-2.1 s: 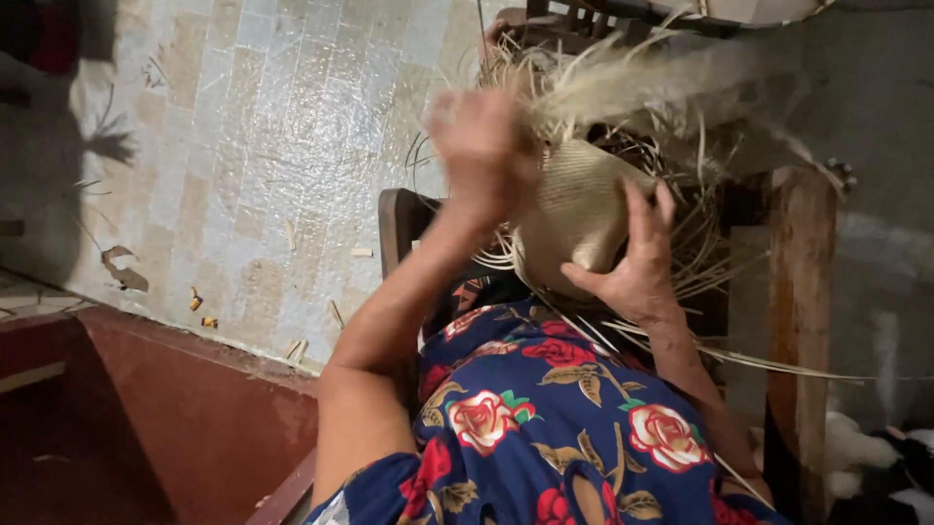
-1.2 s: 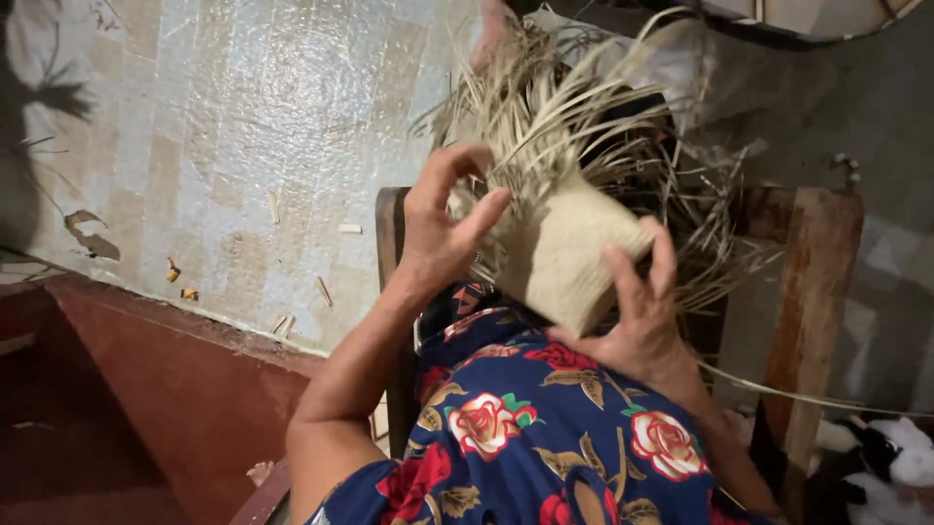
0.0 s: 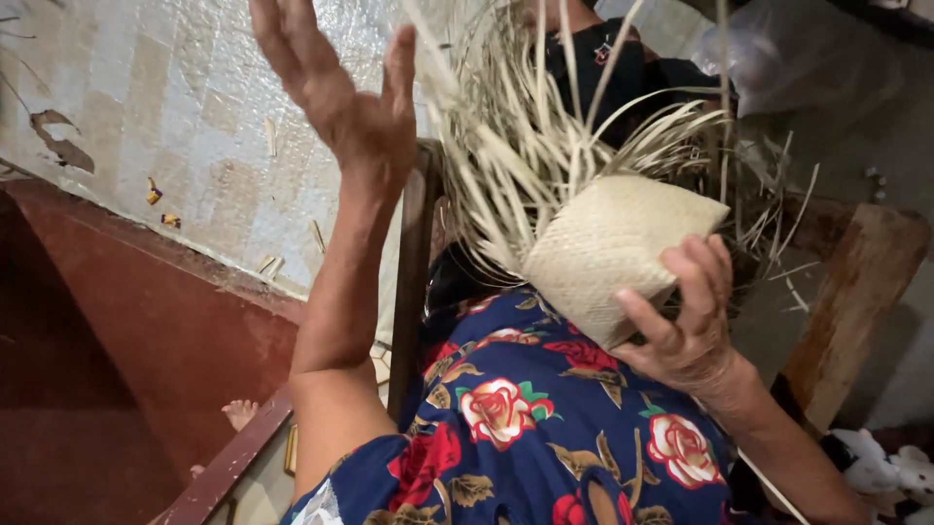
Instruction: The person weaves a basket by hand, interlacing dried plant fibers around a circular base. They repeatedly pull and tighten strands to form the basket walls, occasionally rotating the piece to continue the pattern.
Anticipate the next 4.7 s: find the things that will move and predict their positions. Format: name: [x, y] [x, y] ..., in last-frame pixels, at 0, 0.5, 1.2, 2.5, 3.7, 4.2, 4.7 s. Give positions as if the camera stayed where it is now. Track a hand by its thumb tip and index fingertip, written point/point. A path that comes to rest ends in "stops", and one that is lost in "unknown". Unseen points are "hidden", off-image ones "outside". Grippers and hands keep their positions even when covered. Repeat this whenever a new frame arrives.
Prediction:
partly woven straw basket: [613, 245] [694, 199] [688, 206] [703, 179] [697, 190] [684, 188] [681, 184]
left hand: [402, 15]/outside [504, 161]/[501, 171] [617, 248]/[623, 150] [583, 178]/[576, 182] [643, 211]/[651, 201] [626, 202]/[626, 193] [626, 190]/[633, 181]
right hand: [599, 322]/[627, 290] [702, 296]/[819, 172] [704, 290]/[797, 162] [790, 201]/[804, 129] [725, 246]/[791, 143] [714, 230]/[776, 140] [717, 224]/[772, 138]

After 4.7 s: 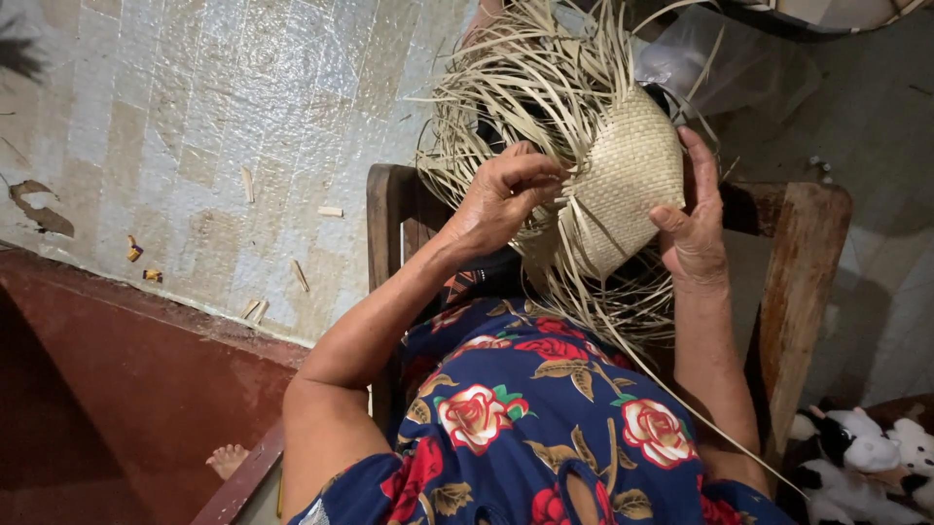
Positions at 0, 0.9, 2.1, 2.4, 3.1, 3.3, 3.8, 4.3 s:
partly woven straw basket: [613, 178] [611, 185] [652, 148] [645, 151] [669, 184] [670, 171] [692, 111] [703, 118]
left hand: [563, 187]/[567, 178] [563, 198]/[557, 192] [638, 83]/[639, 90] [538, 185]/[526, 147] [559, 230]/[550, 225] [571, 192]/[564, 200] [603, 160]/[568, 2] [614, 113]/[597, 111]
right hand: [652, 211]/[689, 130] [649, 221]/[689, 135] [624, 247]/[704, 183] [668, 321]/[665, 245] [770, 367]/[783, 284] [776, 252]/[784, 248] [767, 116]/[786, 106] [598, 230]/[658, 229]

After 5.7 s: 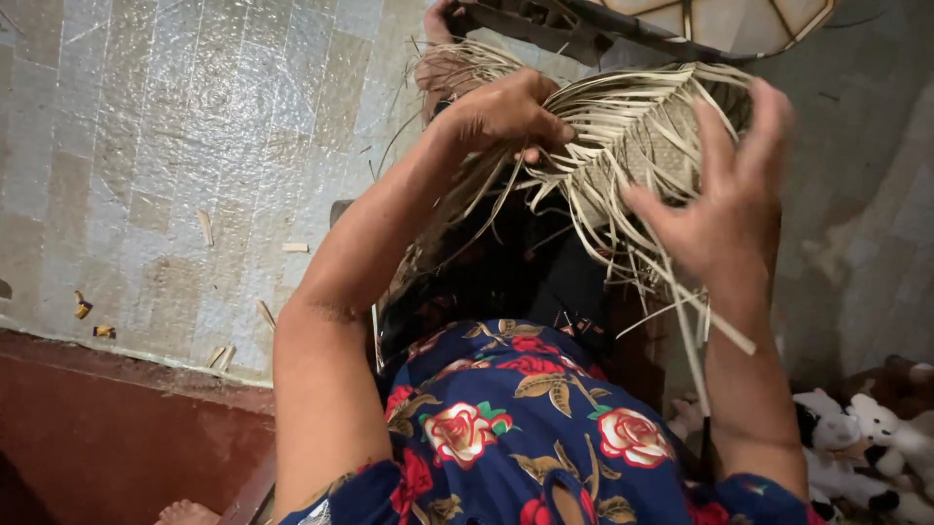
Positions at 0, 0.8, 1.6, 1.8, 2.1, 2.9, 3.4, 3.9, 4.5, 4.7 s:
partly woven straw basket: [642, 143] [627, 133] [634, 173] [619, 190] [608, 196] [588, 222] [578, 240] [570, 247] [611, 223] [645, 186]
left hand: [573, 138]/[561, 136] [542, 127]/[539, 116] [478, 136]/[493, 116] [418, 162]/[437, 114] [509, 176]/[551, 127] [518, 299]/[506, 289] [585, 305]/[577, 234] [547, 322]/[544, 305] [606, 303]/[609, 300] [571, 262]/[578, 252]
right hand: [625, 186]/[695, 101] [679, 82]/[690, 109] [623, 239]/[647, 243] [585, 272]/[593, 273] [560, 294]/[563, 289] [627, 253]/[639, 236] [561, 341]/[570, 343] [678, 193]/[658, 198] [662, 132]/[614, 126] [664, 116]/[621, 116]

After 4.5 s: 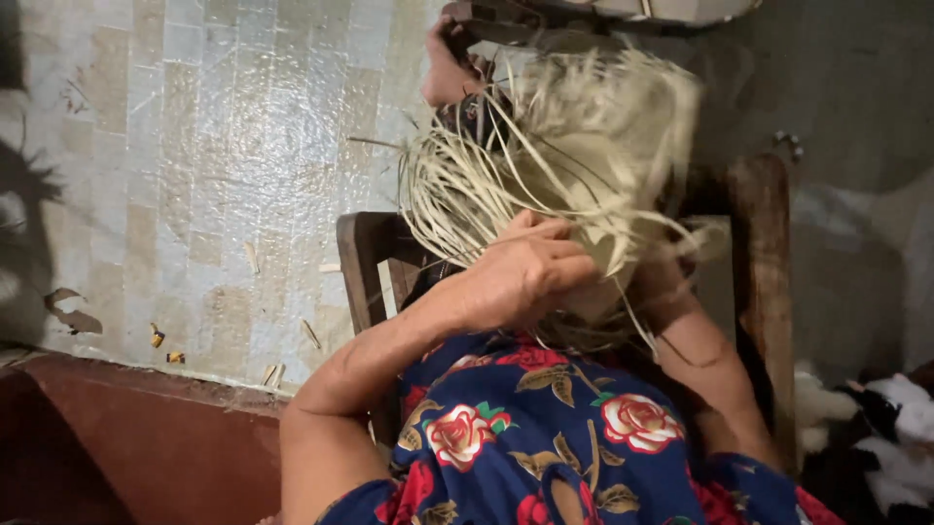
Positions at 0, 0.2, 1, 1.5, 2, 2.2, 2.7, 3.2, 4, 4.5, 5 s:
partly woven straw basket: [584, 204] [616, 165] [575, 172] [571, 178] [549, 184] [538, 181] [531, 186] [533, 192] [543, 188] [535, 192] [534, 188]
left hand: [581, 282]/[585, 279] [551, 247]/[556, 237] [461, 209]/[472, 196] [513, 218]/[508, 213] [509, 225]/[504, 225] [508, 221]/[507, 217] [504, 219]/[504, 208] [524, 224]/[519, 222] [473, 222]/[475, 206] [512, 223]/[512, 219] [510, 216]/[510, 209]
right hand: [630, 110]/[582, 111] [629, 95]/[587, 101] [622, 135]/[611, 151] [653, 149]/[646, 189] [592, 201]/[613, 193] [532, 209]/[548, 187] [535, 197]/[540, 179] [511, 233]/[548, 169] [549, 199]/[556, 181] [532, 218]/[545, 205] [525, 234]/[544, 223]

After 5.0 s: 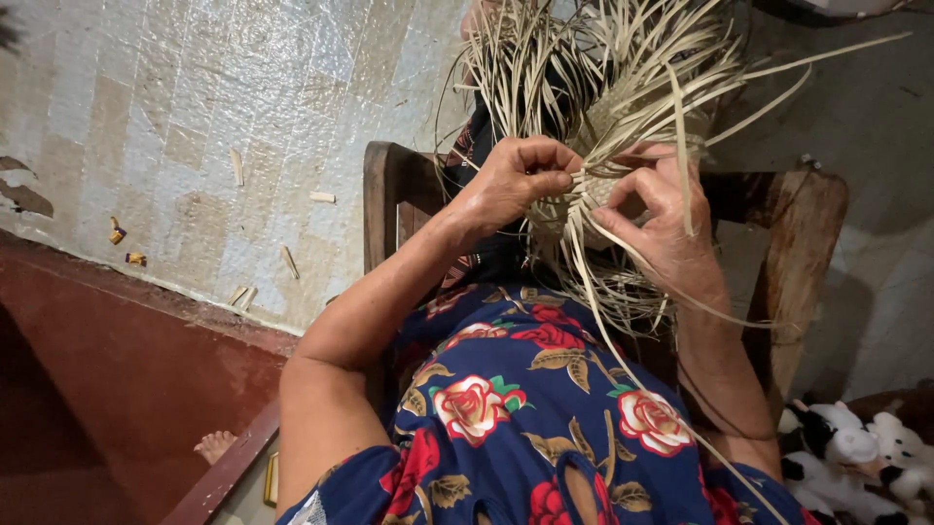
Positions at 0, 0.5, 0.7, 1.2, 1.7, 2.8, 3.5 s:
left hand: [576, 185]/[579, 178] [580, 185]/[581, 178] [580, 185]/[580, 178] [579, 179]/[581, 175] [575, 181]/[583, 171] [586, 181]/[586, 181] [602, 194]/[595, 188]
right hand: [589, 209]/[614, 201] [591, 209]/[611, 201] [596, 213]/[613, 204] [602, 216]/[611, 206] [603, 214]/[611, 204] [587, 202]/[588, 189] [590, 221]/[601, 197]

